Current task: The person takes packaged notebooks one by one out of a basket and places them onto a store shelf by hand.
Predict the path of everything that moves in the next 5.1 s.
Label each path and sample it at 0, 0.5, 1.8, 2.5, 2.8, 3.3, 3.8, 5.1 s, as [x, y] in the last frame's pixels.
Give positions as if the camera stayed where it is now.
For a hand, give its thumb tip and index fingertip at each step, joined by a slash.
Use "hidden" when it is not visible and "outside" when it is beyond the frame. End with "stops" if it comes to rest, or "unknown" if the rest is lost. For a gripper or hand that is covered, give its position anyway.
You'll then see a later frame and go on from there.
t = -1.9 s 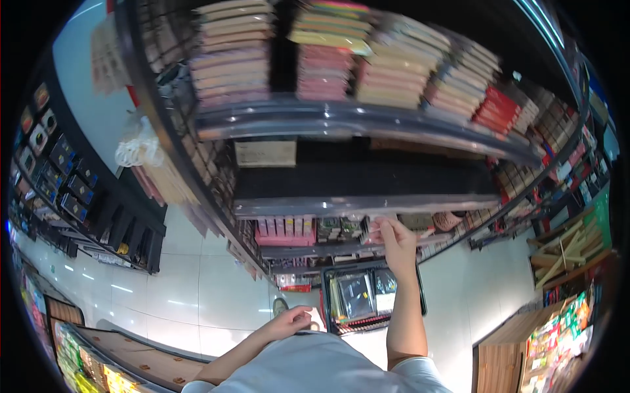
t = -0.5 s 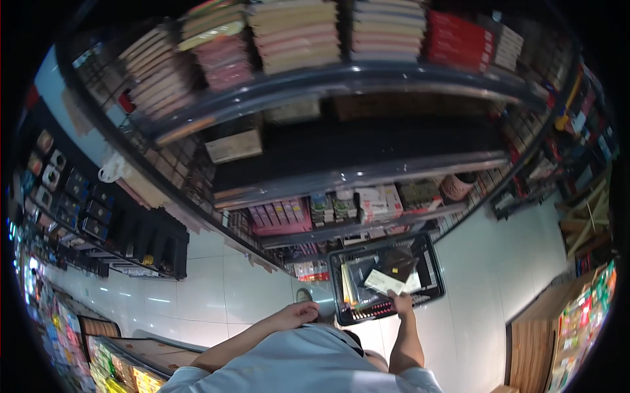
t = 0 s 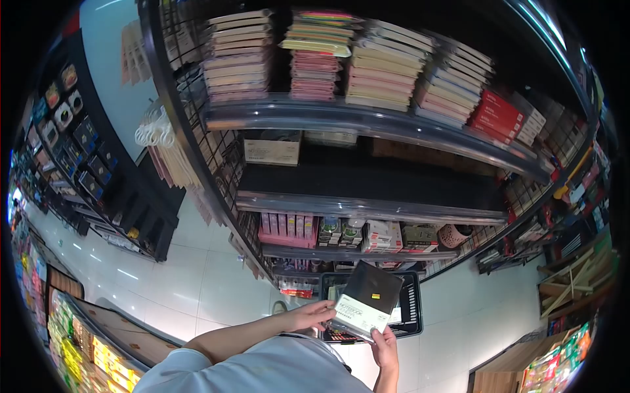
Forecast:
dark wrapped notebook with cream label: [367, 300] [361, 262] [334, 148] [331, 140] stops
dark wrapped notebook with cream label: hidden hidden [379, 300] [379, 300] [379, 300] [384, 302] [379, 303] [367, 285]
left hand: [334, 312]/[339, 308] [323, 294]/[332, 273] [289, 297]/[296, 294] [290, 305]/[296, 302] [293, 313]/[299, 311] [302, 323]/[305, 322] [298, 323]/[301, 322] [335, 310]/[343, 292]
right hand: [374, 330]/[372, 321] [376, 277]/[376, 262] [346, 131]/[352, 121] [340, 149]/[341, 144] [384, 245]/[378, 243] [385, 315]/[401, 313] [377, 319]/[398, 317] [380, 299]/[382, 285]

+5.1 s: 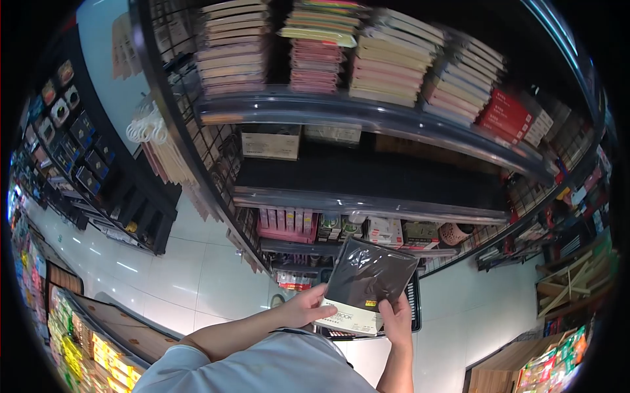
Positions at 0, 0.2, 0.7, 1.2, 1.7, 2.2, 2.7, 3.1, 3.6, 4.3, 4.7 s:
dark wrapped notebook with cream label: [367, 285] [366, 254] [360, 157] [337, 140] [333, 142] [329, 138] [333, 134] stops
left hand: [335, 310]/[343, 292] [328, 289]/[334, 260] [297, 301]/[304, 288] [287, 300]/[293, 293] [288, 304]/[295, 297] [288, 308]/[293, 300] [295, 314]/[299, 311] [303, 319]/[306, 316] stops
right hand: [381, 300]/[383, 285] [381, 265]/[382, 252] [384, 137]/[391, 129] [352, 122]/[361, 111] [345, 122]/[354, 111] [350, 123]/[357, 114] [381, 263]/[375, 263] [361, 310]/[363, 312] [361, 309]/[360, 312] [355, 308]/[353, 310] [358, 304]/[357, 308]

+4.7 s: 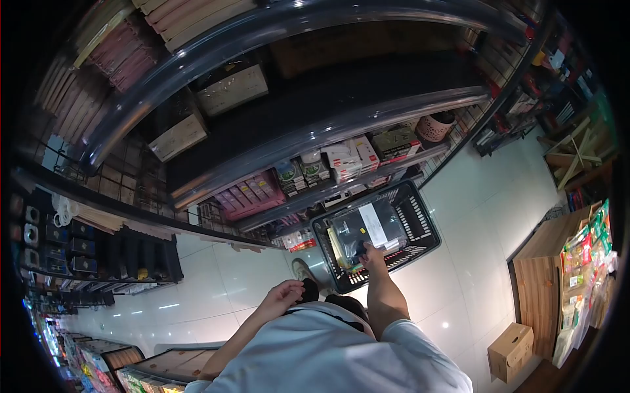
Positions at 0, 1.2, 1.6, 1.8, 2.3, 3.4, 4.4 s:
large black wrapped notebook with white band: [367, 229] [371, 247] [342, 230] [322, 183] [316, 80] [317, 92] [309, 91]
left hand: [299, 292]/[303, 285] [324, 270]/[328, 252] [301, 275]/[309, 247] [289, 244]/[296, 215] [272, 91]/[276, 99] [278, 114]/[284, 87] [276, 112]/[273, 88]
right hand: [364, 241]/[366, 245] [398, 268]/[395, 252] [384, 250]/[381, 227] [374, 200]/[371, 177] [356, 55]/[359, 52] [317, 66]/[321, 49] [307, 68]/[323, 48]

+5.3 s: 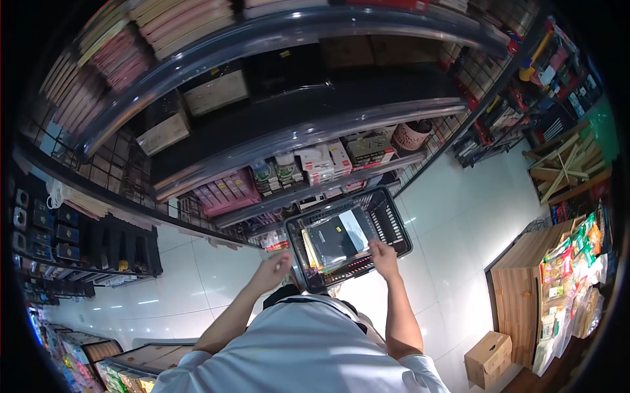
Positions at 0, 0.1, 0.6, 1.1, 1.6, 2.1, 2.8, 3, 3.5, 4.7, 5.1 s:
large black wrapped notebook with white band: [342, 237] [342, 237] [341, 237] [340, 237] [335, 239] [357, 231] [350, 226] [340, 226] [326, 236] [287, 190] [309, 179]
left hand: [290, 264]/[291, 255] [293, 279]/[294, 272] [297, 290]/[297, 283] [288, 295]/[287, 288] [294, 293]/[294, 287] [310, 282]/[309, 275] [310, 251]/[309, 233] [296, 244]/[300, 224] [286, 245]/[294, 224] [250, 207]/[262, 189] [254, 152]/[274, 147]
right hand: [371, 244]/[370, 243] [370, 254]/[369, 251] [362, 245]/[375, 238] [362, 245]/[377, 237] [358, 249]/[367, 249] [377, 238]/[382, 234] [417, 237]/[418, 220] [424, 218]/[431, 181] [368, 201]/[367, 174] [312, 175]/[328, 125] [334, 166]/[345, 153]

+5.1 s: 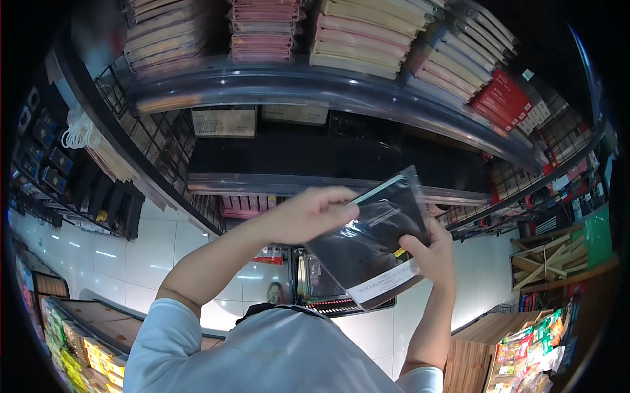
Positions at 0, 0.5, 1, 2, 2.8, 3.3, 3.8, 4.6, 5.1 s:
large black wrapped notebook with white band: [364, 128] [366, 127] [382, 140] [356, 136] [353, 132] [328, 125] [317, 127] [338, 131] [344, 131]
large black wrapped notebook with white band: [371, 239] [378, 287] [369, 289] [379, 291] [378, 275] [379, 183] [385, 171] [392, 164] [393, 165]
left hand: [357, 210]/[364, 206] [341, 132]/[321, 114] [363, 140]/[355, 135] [302, 77]/[304, 65] [322, 57]/[316, 47] [314, 71]/[308, 62] [311, 76]/[306, 69] [304, 89]/[300, 85] [339, 107]/[342, 106]
right hand: [402, 238]/[408, 228] [399, 282]/[400, 287] [386, 287]/[388, 291] [400, 291]/[403, 292] [402, 276]/[407, 276] [407, 165]/[410, 162] [414, 152]/[421, 143] [422, 144]/[422, 141] [425, 145]/[424, 142]

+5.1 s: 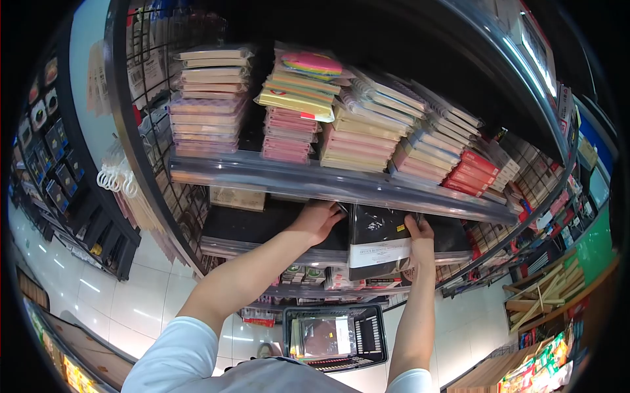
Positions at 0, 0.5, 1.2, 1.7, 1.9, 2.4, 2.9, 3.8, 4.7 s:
large black wrapped notebook with white band: [340, 209] [348, 215] [355, 211] [358, 213] [351, 213] [356, 213] hidden hidden hidden
large black wrapped notebook with white band: [381, 237] [397, 249] [395, 254] [390, 255] [390, 256] [394, 259] [402, 249] [380, 220] [362, 220]
left hand: [337, 190]/[339, 188] [340, 171]/[337, 161] [351, 177]/[348, 167] [360, 194]/[358, 187] [359, 183]/[354, 169] [364, 187]/[361, 173] [363, 216]/[367, 193] [337, 233]/[341, 201] [339, 228]/[341, 208]
right hand: [408, 217]/[407, 215] [420, 240]/[420, 236] [421, 248]/[418, 243] [414, 247]/[412, 244] [416, 249]/[413, 245] [418, 255]/[416, 250] [431, 234]/[426, 233] [420, 191]/[418, 184] [376, 212]/[387, 202]

